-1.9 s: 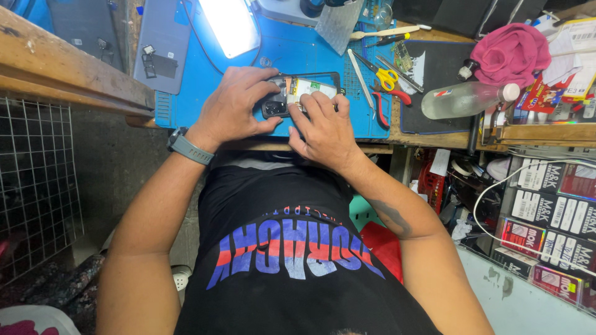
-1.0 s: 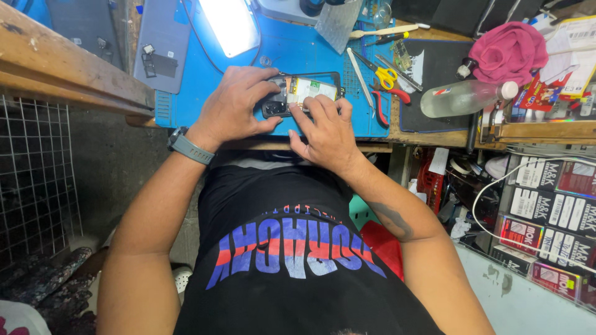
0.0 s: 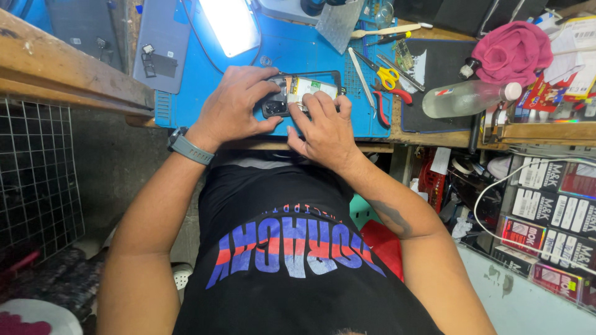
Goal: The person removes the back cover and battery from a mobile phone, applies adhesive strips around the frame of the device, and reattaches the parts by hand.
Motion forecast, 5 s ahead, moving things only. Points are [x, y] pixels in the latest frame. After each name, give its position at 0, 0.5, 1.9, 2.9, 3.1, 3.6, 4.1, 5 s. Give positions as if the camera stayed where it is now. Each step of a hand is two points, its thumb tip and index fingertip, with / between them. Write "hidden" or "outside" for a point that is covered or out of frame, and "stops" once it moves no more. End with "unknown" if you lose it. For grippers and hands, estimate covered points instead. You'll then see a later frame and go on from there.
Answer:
right hand: [289, 130]/[292, 104] [290, 137]/[293, 104] [294, 135]/[295, 103] [295, 143]/[297, 105] [292, 144]/[298, 105] [280, 152]/[297, 103] [275, 150]/[295, 102] [276, 147]/[296, 101]

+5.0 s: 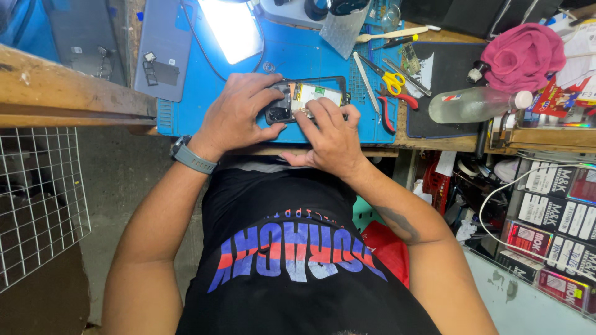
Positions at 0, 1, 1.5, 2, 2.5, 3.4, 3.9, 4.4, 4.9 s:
opened black smartphone with exposed battery: [305, 100] [315, 104] [317, 106] [315, 107] [315, 107] [314, 108] [318, 109] [320, 139] [319, 141]
right hand: [280, 157]/[300, 111] [335, 142]/[368, 80] [335, 137]/[362, 80] [336, 138]/[354, 83] [334, 137]/[345, 86] [335, 139]/[343, 88] [334, 125]/[342, 94] [336, 144]/[343, 136] [327, 147]/[339, 142]

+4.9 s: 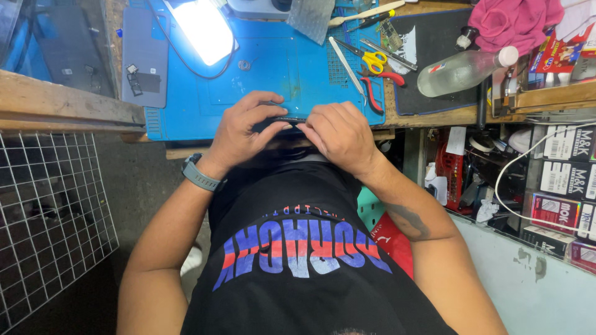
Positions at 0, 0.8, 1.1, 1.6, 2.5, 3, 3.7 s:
opened black smartphone with exposed battery: [292, 124] [281, 122] [284, 122] [287, 124] [291, 122] [299, 119] [298, 100]
left hand: [285, 126]/[282, 111] [270, 122]/[274, 109] [273, 123]/[278, 111] [278, 123]/[281, 113] [279, 120]/[280, 112] [300, 117]/[297, 110] [274, 108]/[255, 61]
right hand: [301, 129]/[310, 122] [298, 125]/[306, 118] [299, 124]/[306, 114] [297, 125]/[308, 118] [309, 121]/[307, 110] [310, 115]/[309, 105] [328, 100]/[316, 97]

